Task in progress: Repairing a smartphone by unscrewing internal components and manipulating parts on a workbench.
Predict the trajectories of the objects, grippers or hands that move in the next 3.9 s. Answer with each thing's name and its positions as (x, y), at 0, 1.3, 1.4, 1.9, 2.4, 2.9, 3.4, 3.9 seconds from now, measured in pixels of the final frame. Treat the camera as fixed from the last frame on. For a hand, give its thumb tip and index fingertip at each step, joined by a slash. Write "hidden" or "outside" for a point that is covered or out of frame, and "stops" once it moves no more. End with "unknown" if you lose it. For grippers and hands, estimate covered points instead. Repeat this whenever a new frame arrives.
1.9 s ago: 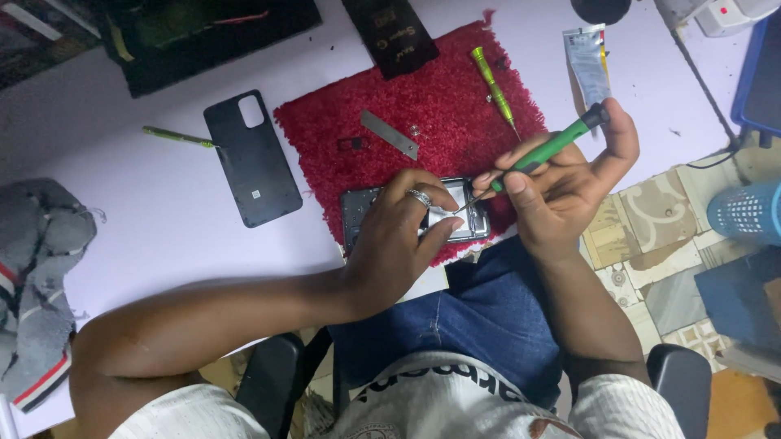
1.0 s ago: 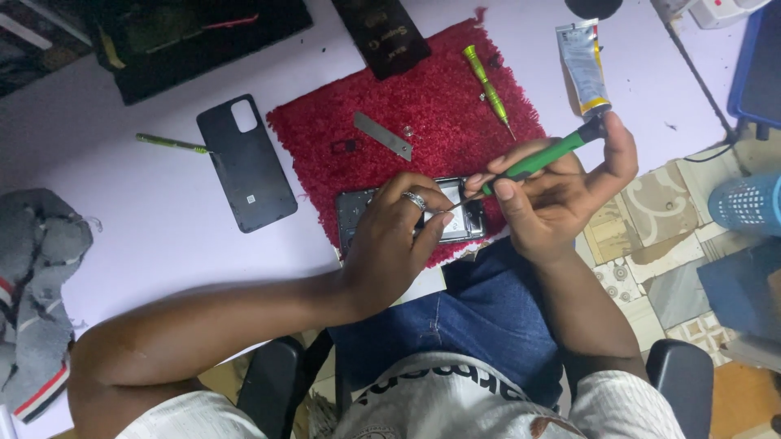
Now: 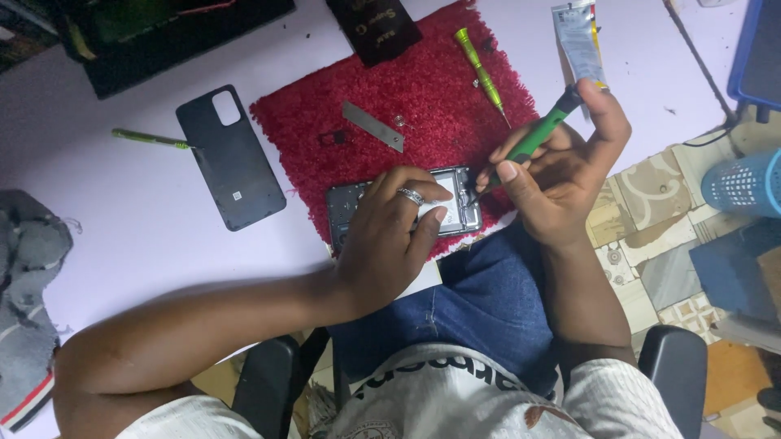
green precision screwdriver: (535, 140) (532, 166) (531, 167) (540, 178) (516, 145) (442, 231) (431, 236) (434, 237)
opened smartphone: (405, 207) (404, 207) (404, 207) (405, 208) (391, 215) (385, 210) (391, 210) (391, 209)
left hand: (438, 208)/(431, 210) (438, 210)/(435, 209) (437, 211)/(435, 208) (455, 227)/(441, 211) (380, 188)/(381, 152) (353, 242)/(342, 221) (362, 253)/(357, 234) (365, 255)/(360, 239)
right hand: (497, 163)/(580, 99) (497, 179)/(579, 142) (497, 181)/(580, 145) (499, 191)/(604, 155) (490, 159)/(588, 108) (419, 234)/(488, 229) (424, 244)/(469, 227) (487, 226)/(400, 236)

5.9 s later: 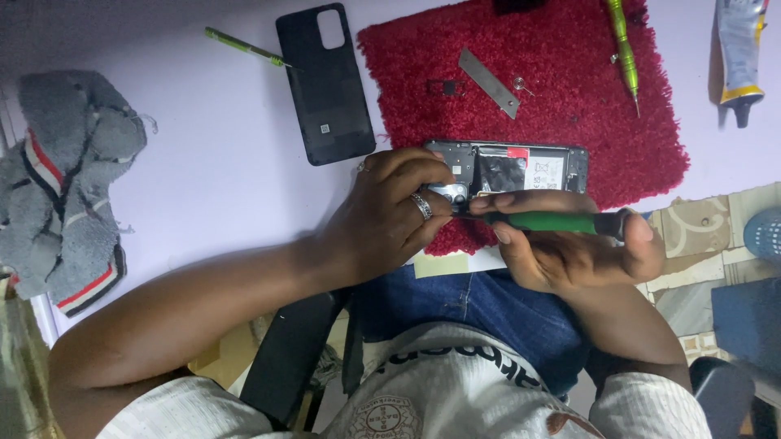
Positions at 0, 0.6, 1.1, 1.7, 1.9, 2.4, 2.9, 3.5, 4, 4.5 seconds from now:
green precision screwdriver: (549, 221) (553, 223) (549, 222) (546, 216) (547, 217) (549, 221) (552, 224) (553, 203) (529, 203) (510, 214)
left hand: (445, 213)/(442, 214) (450, 216)/(447, 209) (447, 215)/(446, 213) (446, 216)/(452, 201) (447, 216)/(450, 208) (449, 216)/(449, 212) (455, 223)/(455, 201) (440, 200)/(450, 185) (441, 201)/(449, 185) (441, 205)/(444, 188)
right hand: (520, 233)/(586, 208) (509, 226)/(631, 239) (532, 227)/(572, 221) (574, 216)/(537, 206) (515, 216)/(624, 229) (506, 228)/(627, 233) (622, 244)/(520, 222) (515, 204)/(633, 200) (496, 216)/(589, 181) (494, 228)/(553, 199)

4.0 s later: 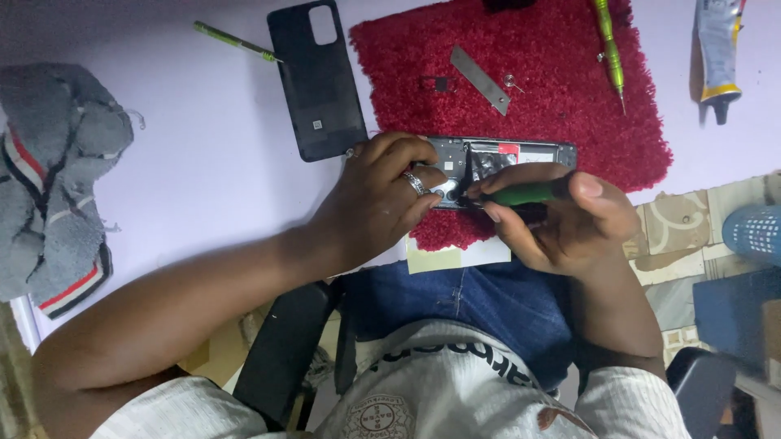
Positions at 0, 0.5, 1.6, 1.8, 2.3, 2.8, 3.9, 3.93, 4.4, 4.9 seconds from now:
green precision screwdriver: (522, 194) (505, 204) (490, 191) (487, 189) hidden hidden (692, 60) (691, 59) (688, 57) (687, 63)
opened smartphone: (480, 171) (472, 172) (470, 165) (475, 179) (477, 166) (484, 167) (463, 244) (462, 242) (461, 189) (451, 219)
left hand: (435, 196)/(442, 179) (435, 199)/(438, 182) (419, 221)/(442, 182) (416, 223)/(442, 181) (419, 221)/(439, 181) (412, 221)/(440, 177) (517, 260)/(526, 244) (518, 258)/(518, 245) (423, 190)/(522, 225) (436, 254)/(509, 240)
right hand: (489, 208)/(581, 169) (488, 220)/(548, 186) (473, 234)/(470, 209) (480, 234)/(475, 184) (471, 254)/(482, 229) (478, 227)/(461, 178) (643, 53)/(735, 4) (642, 54)/(736, 5) (636, 60)/(742, 11) (642, 66)/(726, 32)

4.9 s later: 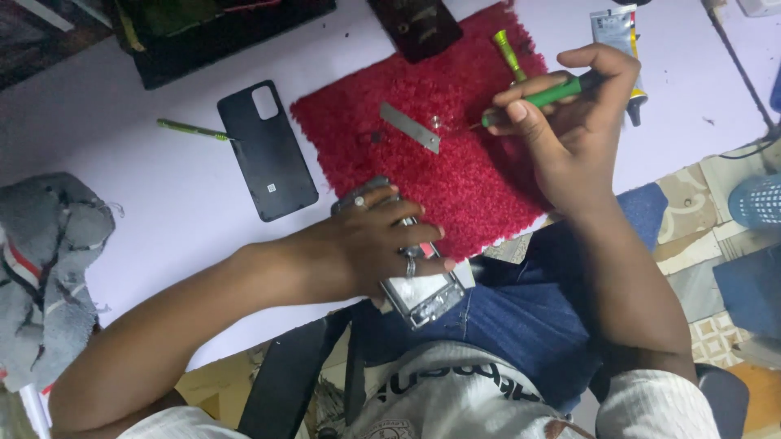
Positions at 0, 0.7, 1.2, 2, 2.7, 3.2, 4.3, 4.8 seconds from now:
green precision screwdriver: (544, 98) (523, 126) (521, 128) (521, 129) (474, 137) (491, 138) (492, 160) (503, 165)
flat metal blade: (410, 127) (410, 127) (400, 159) (390, 126) stops
left hand: (389, 289)/(446, 267) (377, 316)/(436, 269) (394, 161)/(392, 153) (375, 133)/(375, 123) (377, 137)/(376, 123) (408, 174)/(409, 161) (385, 143)/(382, 157) (386, 146)/(381, 157)
right hand: (511, 104)/(565, 69) (494, 127)/(541, 103) (492, 129)/(541, 101) (491, 131)/(538, 104) (468, 144)/(494, 127) (487, 147)/(521, 129) (484, 163)/(517, 155) (496, 163)/(527, 156)

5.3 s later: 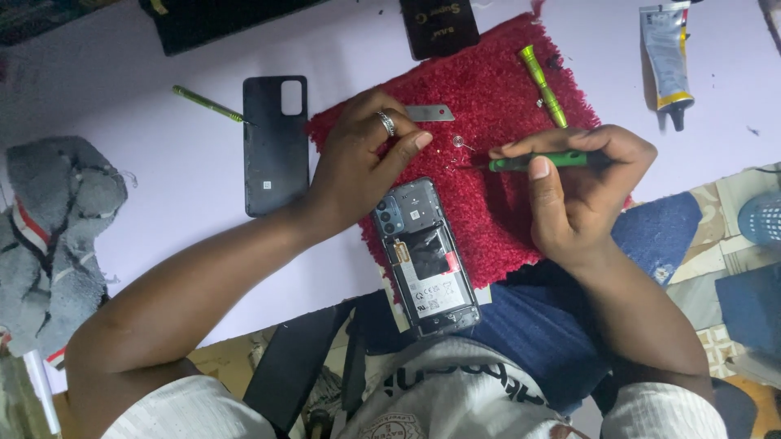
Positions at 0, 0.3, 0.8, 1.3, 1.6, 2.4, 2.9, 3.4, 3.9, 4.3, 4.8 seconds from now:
green precision screwdriver: (547, 160) (552, 180) (530, 213) (513, 227) (519, 230) (523, 234) (464, 232) hidden hidden hidden hidden
left hand: (424, 137)/(416, 146) (430, 143)/(420, 148) (430, 148)/(426, 150) stops
right hand: (540, 160)/(577, 151) (547, 175)/(593, 168) (522, 213)/(569, 204) (510, 229)/(554, 219) (503, 230)/(531, 215) (508, 239)/(480, 225) (455, 236)/(477, 236) (443, 240)/(448, 233) (432, 236)/(424, 204) (449, 245)/(421, 216) (437, 248)/(412, 202)

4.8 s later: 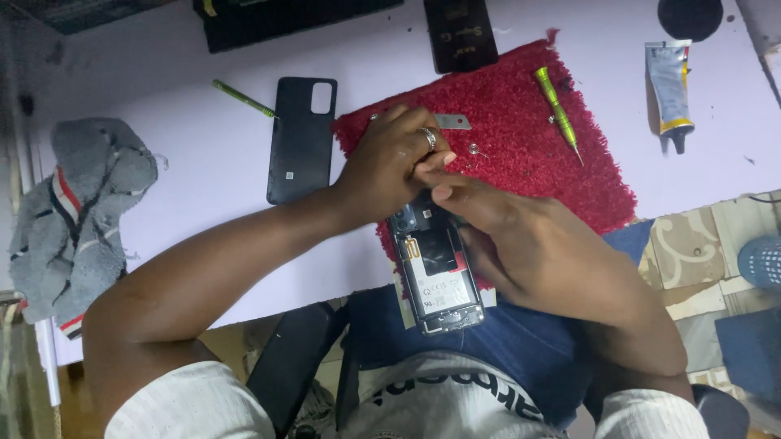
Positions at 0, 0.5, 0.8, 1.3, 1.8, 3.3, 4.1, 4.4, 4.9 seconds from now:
green precision screwdriver: hidden (471, 208) (482, 202) (486, 202) (502, 191) (565, 154) (564, 159) (564, 184) (586, 172)
left hand: (452, 154)/(445, 158) (452, 158)/(446, 157) (451, 157)/(445, 157) (451, 159)/(446, 161) (449, 159)/(441, 159) (452, 155)/(446, 153) (453, 158)/(442, 158) (452, 156)/(450, 155) (443, 157)/(463, 148)
right hand: (452, 237)/(432, 192) (444, 233)/(455, 183) (451, 224)/(464, 177) (461, 229)/(453, 171) (475, 212)/(493, 145) (544, 152)/(595, 110) (541, 154)/(597, 116) (539, 181)/(597, 151) (559, 172)/(624, 135)

